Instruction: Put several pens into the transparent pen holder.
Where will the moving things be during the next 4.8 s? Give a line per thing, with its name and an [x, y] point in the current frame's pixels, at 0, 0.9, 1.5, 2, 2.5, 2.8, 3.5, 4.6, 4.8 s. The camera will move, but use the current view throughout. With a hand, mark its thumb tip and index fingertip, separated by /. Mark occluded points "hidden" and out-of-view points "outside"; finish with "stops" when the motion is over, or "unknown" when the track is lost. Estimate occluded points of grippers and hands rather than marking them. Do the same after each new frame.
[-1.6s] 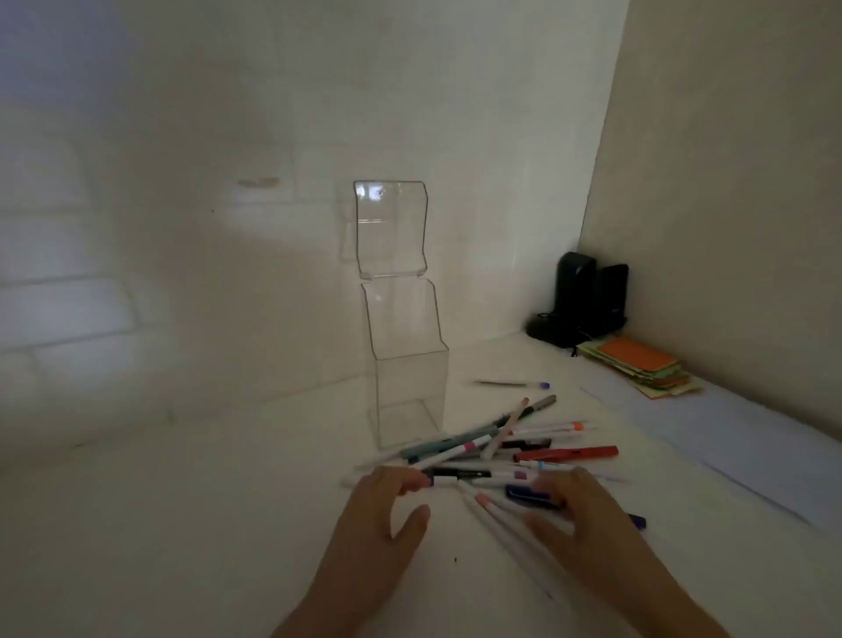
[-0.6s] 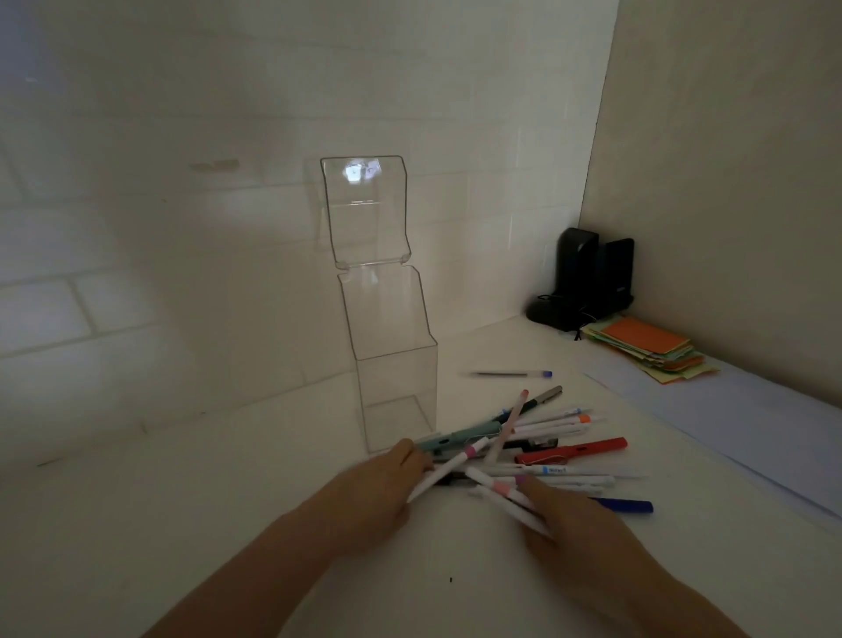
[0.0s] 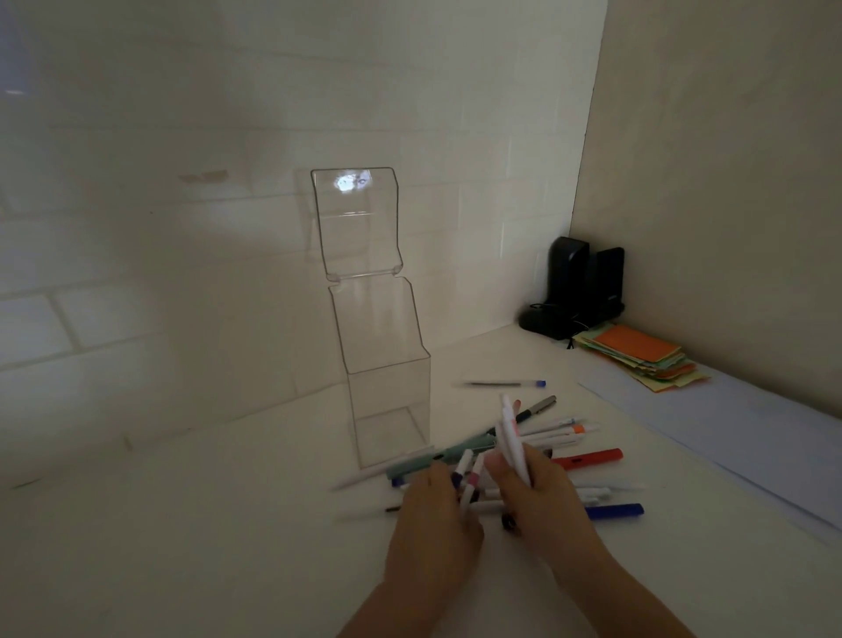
white pens with blue and pink bands: [467, 483] [330, 304] [371, 362] [387, 409] [387, 409] [387, 409] [387, 409] hidden hidden
white pens with coral band: [512, 445] [472, 283] [420, 352] [401, 412] [401, 412] [401, 412] [401, 412] hidden hidden
black pen and blue-tipped white pen: [448, 494] [448, 494] [448, 494] [448, 494] [458, 507] [452, 503] [414, 479] [365, 305] [363, 336]
dark blue pen and white pen bunch: [585, 512] [585, 512] [585, 512] [585, 512] [560, 526] [565, 522] [504, 478] [420, 335] [417, 354]
left hand: [469, 495]/[463, 480] [356, 295]/[373, 301] [382, 337]/[390, 336] [350, 368]/[350, 352] [440, 506]/[455, 485] [448, 505]/[443, 486] [437, 472]/[444, 470] [388, 310]/[396, 295] [388, 308]/[387, 289]
right hand: [481, 453]/[487, 473] [433, 264]/[425, 289] [393, 330]/[398, 335] [472, 358]/[471, 360] [553, 518]/[534, 489] [554, 529]/[542, 502] [453, 474]/[478, 496] [384, 327]/[404, 323] [384, 337]/[408, 317]

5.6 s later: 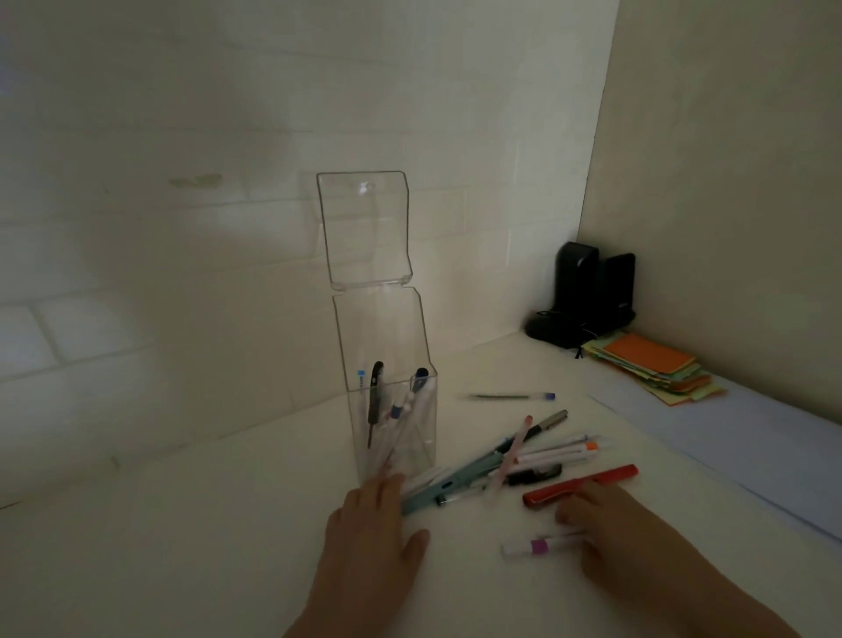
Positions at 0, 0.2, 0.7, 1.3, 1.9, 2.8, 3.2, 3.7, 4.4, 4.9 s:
teal pen and white pen bunch: [446, 484] [461, 487] [413, 471] [323, 272] [375, 362] [362, 416] stops
white pens with magenta band and blue label: [559, 543] [560, 552] [595, 491] [441, 290] [411, 361] [402, 415] [402, 415] [402, 415] [402, 415] hidden
pink pen and black-capped clear pen: [508, 467] [508, 467] [508, 467] [508, 467] [508, 467] [508, 467] [504, 479] [462, 493] [336, 253] [371, 331]
red pen and white pen bunch: [581, 485] [581, 485] [581, 485] [581, 485] [581, 485] [581, 485] [615, 485] [571, 476] [447, 284] [408, 346]
left hand: [429, 516]/[409, 458] [441, 501]/[422, 477] [400, 501]/[394, 516] [371, 288]/[371, 276] [390, 330]/[372, 274] [518, 495]/[502, 433] [470, 553]/[484, 515] [442, 494]/[445, 485] [378, 251]/[381, 276] [406, 310]/[382, 288]
right hand: [568, 533]/[539, 507] [555, 530]/[530, 502] [559, 479]/[558, 495] [417, 279]/[407, 295] [384, 333]/[406, 299] [583, 491]/[542, 450] [580, 484]/[543, 439] [553, 471]/[532, 446] [428, 299]/[424, 295] [396, 316]/[418, 287]

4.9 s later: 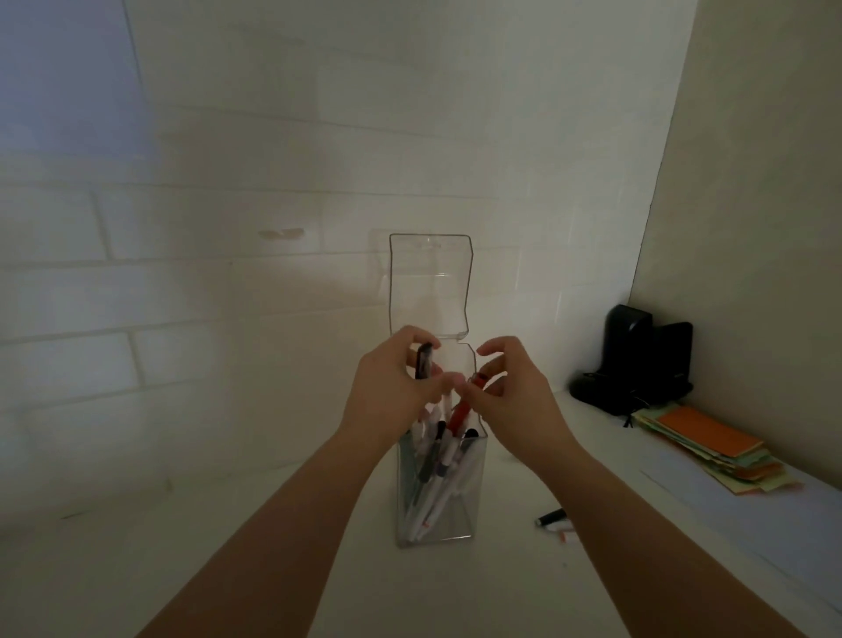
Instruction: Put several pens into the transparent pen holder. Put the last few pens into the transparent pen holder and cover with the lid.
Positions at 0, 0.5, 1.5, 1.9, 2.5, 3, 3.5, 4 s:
pink pen and black-capped clear pen: [425, 384] [438, 456] [421, 444] stops
red pen and white pen bunch: [464, 405] [446, 434] stops
blue-capped clear pen and black-silver pen: [554, 517] [554, 517] [574, 478] [588, 489] [405, 352] [419, 389] [419, 414] [419, 442]
white pens with orange trim: [567, 533] [567, 533] [639, 587] [637, 571] [616, 512] [471, 373] [450, 432] [452, 458]
left hand: [463, 368]/[442, 345] [443, 407]/[443, 409] [571, 492]/[558, 443] [571, 486]/[576, 488] [417, 363]/[434, 344] [440, 384]/[448, 366] [455, 388]/[456, 366] [385, 264]/[381, 239]
right hand: [453, 373]/[475, 346] [525, 387]/[506, 381] [634, 597]/[630, 610] [622, 555]/[595, 526] [571, 493]/[563, 531] [444, 358]/[458, 377] [460, 363]/[456, 362] [502, 263]/[493, 248]

